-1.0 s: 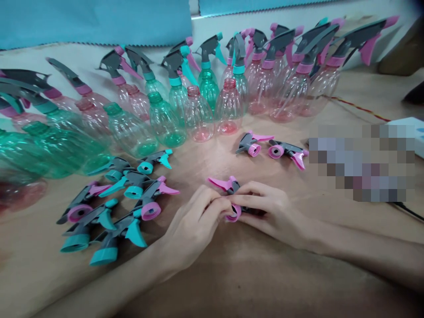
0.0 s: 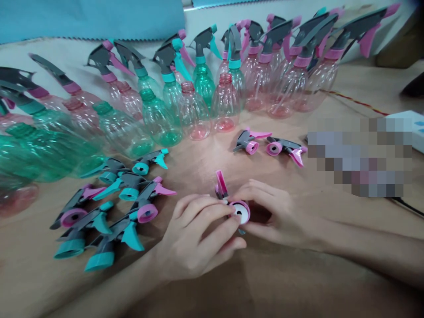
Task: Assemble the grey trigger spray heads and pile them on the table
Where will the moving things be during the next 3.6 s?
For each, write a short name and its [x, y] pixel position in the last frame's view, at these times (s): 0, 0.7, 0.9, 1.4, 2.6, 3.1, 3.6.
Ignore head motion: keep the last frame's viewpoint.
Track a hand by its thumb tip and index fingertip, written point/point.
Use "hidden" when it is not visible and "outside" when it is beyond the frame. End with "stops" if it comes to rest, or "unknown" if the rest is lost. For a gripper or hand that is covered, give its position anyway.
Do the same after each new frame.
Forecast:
grey spray head with pink trigger: [235, 205] [234, 209] [234, 211] [232, 213] [233, 205] [237, 210] [238, 217]
white ring gasket: [240, 213] [237, 216] [238, 218] [236, 219] hidden [238, 215] [241, 224]
left hand: [240, 242]/[240, 223] [240, 246]/[237, 229] [242, 245]/[238, 233] [243, 248]/[239, 233] [240, 247]/[243, 225] [236, 245]/[242, 230] [235, 237]/[234, 220]
right hand: [237, 222]/[231, 209] [238, 223]/[229, 211] [238, 224]/[229, 213] [238, 226]/[223, 209] [240, 224]/[228, 210] [239, 224]/[227, 206] [239, 231]/[227, 214]

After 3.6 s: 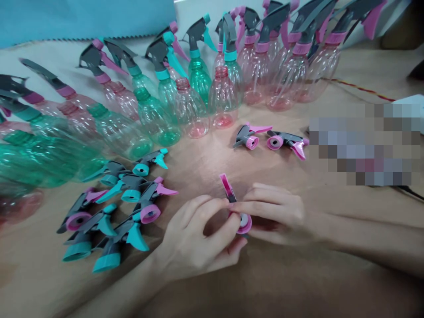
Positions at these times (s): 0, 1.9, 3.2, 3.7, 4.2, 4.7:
grey spray head with pink trigger: [239, 215] [274, 178] stops
grey spray head with pink trigger: [151, 202] [206, 239] [207, 231] [199, 223] [197, 221] [201, 221]
white ring gasket: hidden [213, 233] [215, 223] [207, 219] [209, 213] [212, 207]
left hand: [237, 233]/[236, 217] [222, 236]/[220, 229] [204, 225]/[212, 220] [195, 224]/[203, 222] [199, 223]/[203, 222] [211, 226]/[209, 215]
right hand: [242, 228]/[228, 212] [217, 237]/[229, 238] [225, 223]/[215, 219] [218, 223]/[202, 212] [217, 220]/[201, 212] [216, 200]/[210, 212]

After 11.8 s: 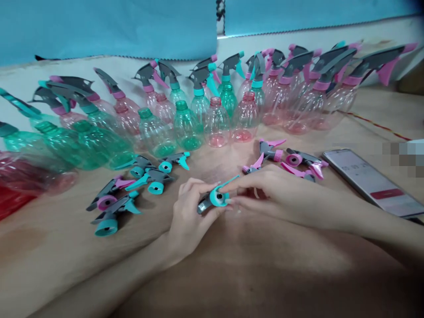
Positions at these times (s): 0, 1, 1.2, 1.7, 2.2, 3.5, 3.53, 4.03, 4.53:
grey spray head with teal trigger: [213, 199] [208, 200] [210, 200] [210, 199] [213, 200] [211, 197] [211, 197] [217, 210] [220, 219]
white ring gasket: [219, 196] [217, 200] [218, 200] [217, 199] [219, 202] [239, 213] [239, 213] [245, 219] [229, 220]
left hand: [225, 204]/[217, 190] [222, 206]/[216, 195] [218, 206]/[217, 194] [220, 203]/[217, 196] [219, 205]/[219, 197] [221, 205]/[215, 194] [220, 205]/[215, 194] [230, 218]/[226, 214] [236, 233]/[227, 222]
right hand: [231, 205]/[223, 212] [221, 228]/[230, 214] [222, 226]/[220, 200] [223, 219]/[215, 196] [223, 220]/[217, 196] [220, 219]/[225, 213] [220, 220]/[226, 213] [213, 240]/[232, 218] [208, 245]/[218, 213]

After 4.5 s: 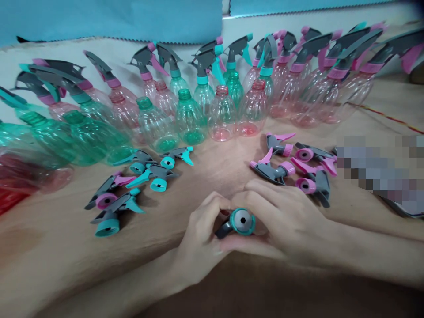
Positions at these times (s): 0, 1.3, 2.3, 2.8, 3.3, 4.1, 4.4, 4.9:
grey spray head with teal trigger: [238, 222] [238, 221] [232, 213] [265, 189] hidden hidden hidden hidden
grey spray head with teal trigger: [175, 157] [175, 157] [175, 157] [175, 157] [175, 157] [173, 161] [175, 160] [242, 201]
white ring gasket: [243, 221] [242, 219] [265, 199] [274, 191] hidden hidden hidden hidden
left hand: [253, 235]/[238, 221] [258, 235]/[244, 215] [237, 217]/[238, 210] [266, 195]/[282, 170] [214, 203]/[224, 189] [173, 166]/[166, 161] [177, 161]/[171, 148] [248, 215]/[247, 194]
right hand: [223, 249]/[231, 212] [259, 225]/[228, 191] [247, 220]/[228, 212] unknown

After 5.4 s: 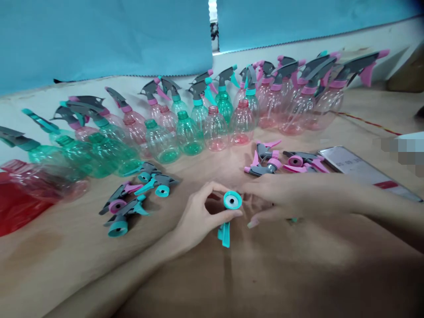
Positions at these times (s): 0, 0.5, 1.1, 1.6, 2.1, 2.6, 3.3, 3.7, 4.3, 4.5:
grey spray head with teal trigger: [229, 207] [230, 210] [223, 207] [222, 205] [222, 204] [222, 203] [222, 203] [221, 202] stops
left hand: [240, 213]/[232, 198] [242, 218]/[238, 197] [233, 207]/[234, 199] [229, 204]/[230, 198] [228, 204]/[228, 202] [228, 202]/[229, 199] [227, 203]/[229, 199] [227, 202]/[229, 196] stops
right hand: [251, 220]/[249, 212] [245, 194]/[249, 199] [236, 199]/[238, 199] [235, 205]/[235, 199] [237, 205]/[232, 197] [240, 204]/[237, 197] [235, 204]/[241, 196] [240, 201]/[237, 197] [230, 203]/[234, 191] [228, 202]/[235, 189]

